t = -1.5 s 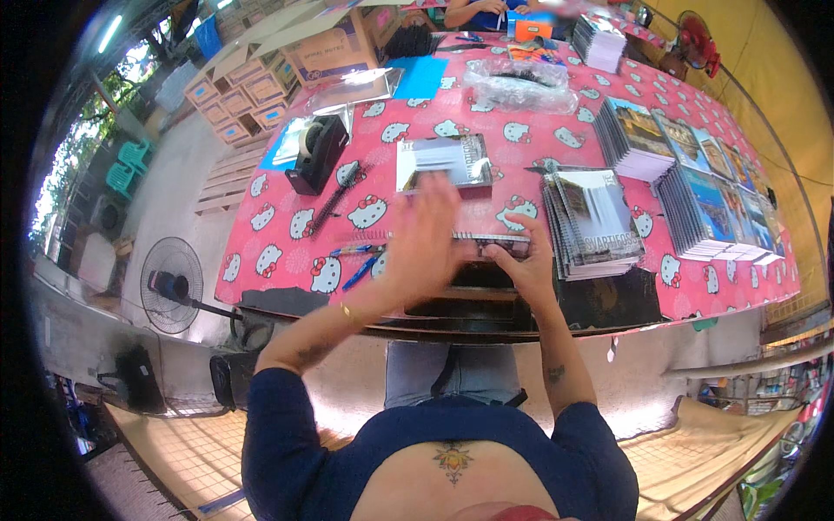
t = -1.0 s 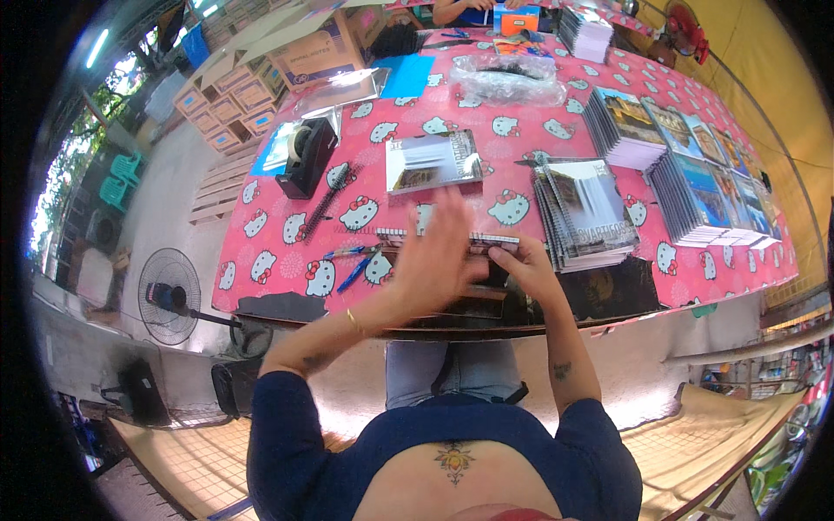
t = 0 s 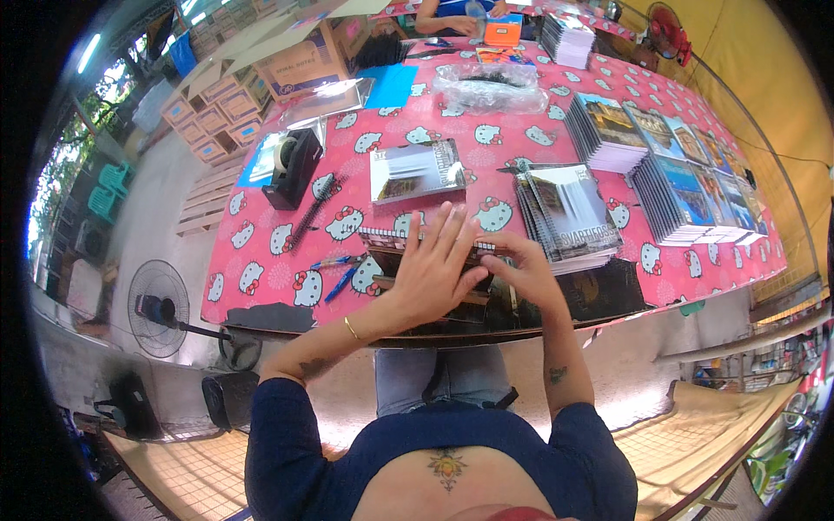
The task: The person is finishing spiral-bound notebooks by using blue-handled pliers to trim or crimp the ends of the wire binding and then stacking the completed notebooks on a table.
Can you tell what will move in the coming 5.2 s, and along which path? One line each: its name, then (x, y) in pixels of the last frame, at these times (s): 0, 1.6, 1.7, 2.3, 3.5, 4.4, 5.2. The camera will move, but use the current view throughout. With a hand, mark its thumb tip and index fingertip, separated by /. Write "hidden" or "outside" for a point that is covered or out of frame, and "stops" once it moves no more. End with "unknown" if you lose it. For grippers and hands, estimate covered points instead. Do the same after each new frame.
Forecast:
spiral notebook with photo cover: (427, 245) (575, 209) stops
spiral notebook with photo cover: (416, 169) (482, 210) (481, 215) (441, 247) (455, 247) (454, 248) (447, 250)
black wire spiral coil: hidden hidden hidden hidden (328, 197) (340, 260) (367, 258)
left hand: (482, 272)/(472, 227) (432, 185)/(447, 165) (436, 195)/(451, 175) (382, 261)/(373, 239) (336, 197)/(334, 185) (378, 256)/(372, 243) (397, 255)/(390, 234)
right hand: (485, 256)/(478, 239) (506, 235)/(514, 206) (504, 238)/(510, 214) (467, 258)/(484, 226) (401, 239)/(400, 232) (397, 242)/(401, 239) (405, 245)/(404, 235)

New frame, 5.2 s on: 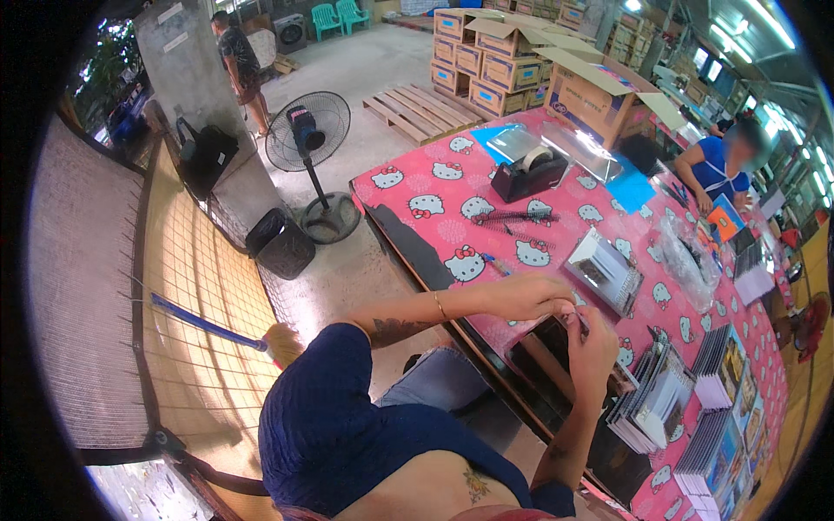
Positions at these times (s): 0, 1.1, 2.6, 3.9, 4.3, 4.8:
spiral notebook with photo cover: (593, 349) (595, 340) (594, 348) (572, 334) (574, 330) (579, 330)
black wire spiral coil: (541, 297) (546, 289) (581, 312) (581, 325) (586, 325) (590, 327)
left hand: (562, 318)/(570, 299) (573, 316)/(578, 301) (590, 356)/(614, 309) (578, 383)/(610, 343) (560, 401)/(599, 367) (605, 367)/(619, 352)
right hand: (575, 318)/(580, 311) (589, 326)/(590, 316) (594, 356)/(612, 335) (591, 369)/(591, 357) (589, 368)/(593, 354) (605, 376)/(612, 360)

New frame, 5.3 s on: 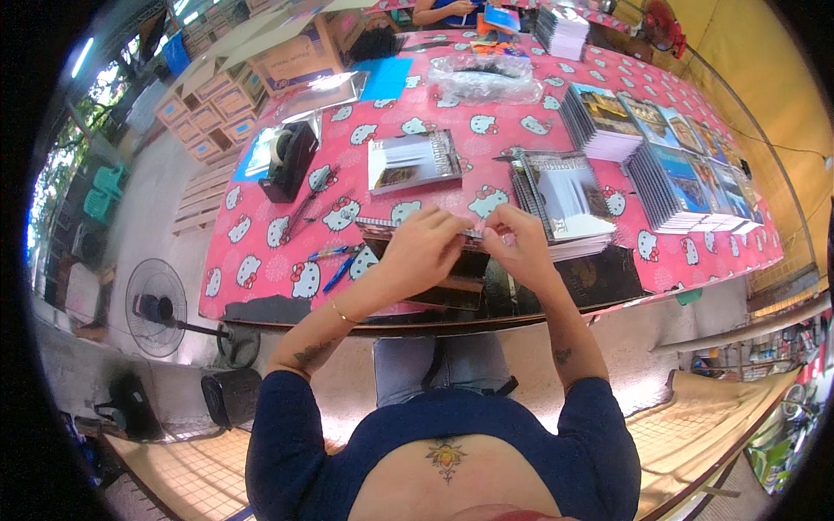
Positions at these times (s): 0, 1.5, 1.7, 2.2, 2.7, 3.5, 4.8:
spiral notebook with photo cover: (424, 236) (563, 191) stops
spiral notebook with photo cover: (413, 160) (475, 205) (483, 211) (446, 227) (465, 233) stops
black wire spiral coil: hidden hidden hidden hidden (317, 210) (349, 241) (368, 234)
left hand: (465, 241)/(469, 228) (432, 170)/(460, 150) (440, 186)/(469, 167) (410, 217)/(426, 188) (359, 207)/(346, 192) (376, 238)/(373, 226) (428, 273)/(395, 224)
right hand: (481, 234)/(486, 226) (505, 236)/(510, 216) (504, 244)/(509, 228) (464, 255)/(474, 220) (486, 243)/(503, 205) (401, 230)/(402, 221) (449, 228)/(439, 217)

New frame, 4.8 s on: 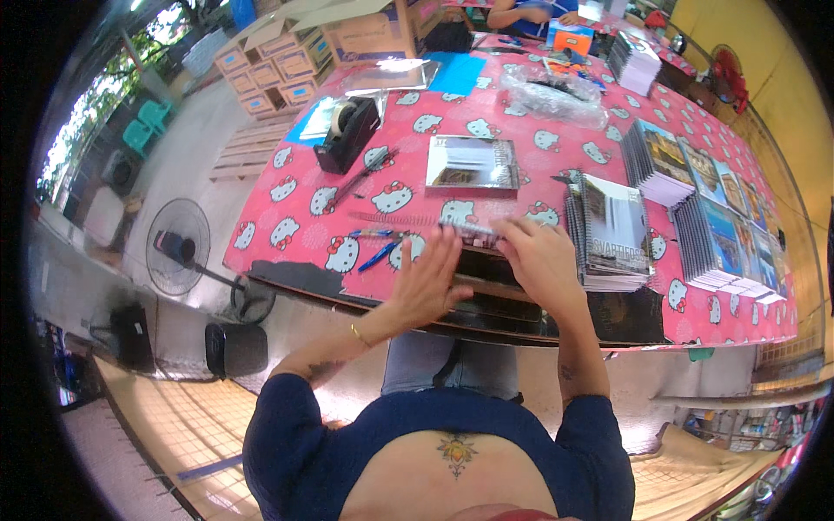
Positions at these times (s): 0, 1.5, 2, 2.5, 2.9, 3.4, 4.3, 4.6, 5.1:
spiral notebook with photo cover: (508, 244) (503, 242) (494, 242) (485, 242) (471, 238) (472, 233) (572, 209) (639, 195) (623, 224)
spiral notebook with photo cover: (472, 163) (472, 163) (472, 163) (472, 163) (472, 163) (472, 163) (472, 163) (476, 158) (510, 165)
black wire spiral coil: (417, 221) (439, 226) (425, 225) (469, 233) (470, 229) (471, 226) hidden hidden hidden
left hand: (469, 274)/(449, 219) (494, 267)/(491, 209) (506, 250)/(495, 191) (515, 243)/(506, 181) (513, 315)/(517, 261) (521, 297)/(523, 238) (533, 205)/(540, 177) (459, 183)/(468, 173) (475, 144)/(493, 129)
right hand: (505, 236)/(497, 223) (512, 251)/(517, 209) (517, 252)/(537, 224) (516, 261)/(512, 243) (514, 261)/(511, 249) (522, 258)/(523, 238) (532, 281)/(587, 229) (678, 211)/(683, 196) (590, 220)/(616, 189)

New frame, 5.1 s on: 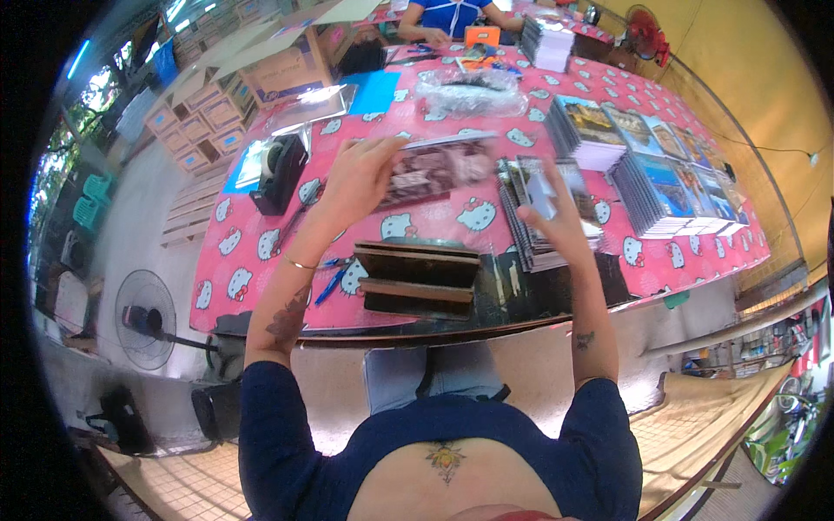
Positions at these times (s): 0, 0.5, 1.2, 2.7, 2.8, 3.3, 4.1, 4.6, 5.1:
spiral notebook with photo cover: (430, 171) (443, 229) (438, 243) (438, 243) (439, 243) (442, 239) (446, 242) (441, 241) (452, 247)
black wire spiral coil: hidden hidden (296, 216) (331, 246) (332, 248) (342, 240) (357, 241) (363, 237) (371, 241)
left hand: (392, 159)/(406, 141) (401, 206)/(423, 190) (309, 203)/(305, 202) (365, 243)/(361, 231) (371, 244)/(368, 228) (394, 240)/(374, 199) (420, 258)/(387, 206) (428, 261)/(399, 207) (438, 282)/(422, 233)
right hand: (522, 203)/(541, 166) (464, 256)/(469, 240) (467, 257)/(475, 231) (387, 241)/(389, 237) (388, 242)/(390, 235) (406, 237)/(401, 228) (433, 242)/(420, 228) (429, 242)/(420, 224) (479, 247)/(491, 198)

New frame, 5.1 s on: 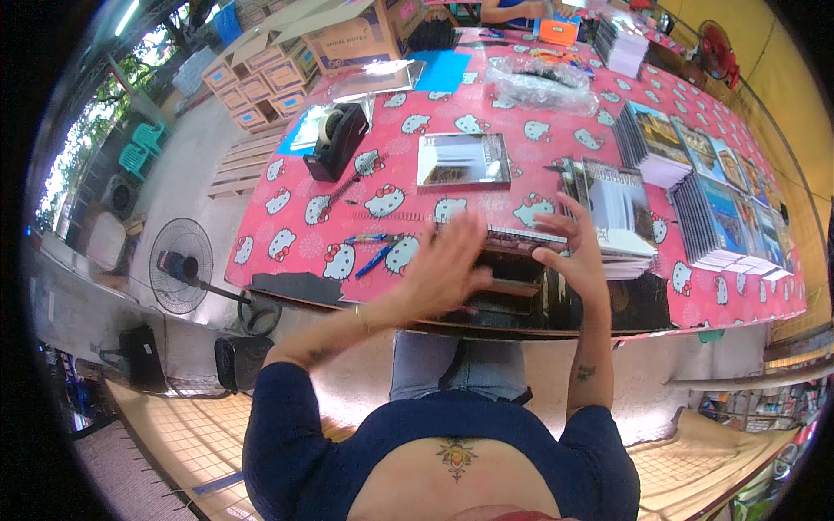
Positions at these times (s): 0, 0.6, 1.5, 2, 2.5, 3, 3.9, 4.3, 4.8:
spiral notebook with photo cover: (506, 241) (485, 238) (472, 242) (462, 233) (457, 233) (456, 229) (455, 231) (565, 177) (615, 206)
black wire spiral coil: (424, 221) (424, 215) (417, 220) (440, 220) (441, 218) (447, 216) (451, 221) hidden hidden
left hand: (485, 275)/(477, 222) (485, 245)/(471, 199) (487, 296)/(472, 238) (488, 299)/(484, 242) (497, 292)/(490, 234) (512, 270)/(501, 213) (506, 247)/(508, 231) (436, 118)/(434, 104) (441, 142)/(450, 130)
right hand: (533, 246)/(553, 198) (502, 244)/(510, 235) (498, 246)/(506, 237) (487, 246)/(496, 236) (496, 253)/(489, 240) (496, 254)/(490, 234) (513, 230)/(517, 224) (610, 222)/(612, 190) (554, 230)/(588, 185)

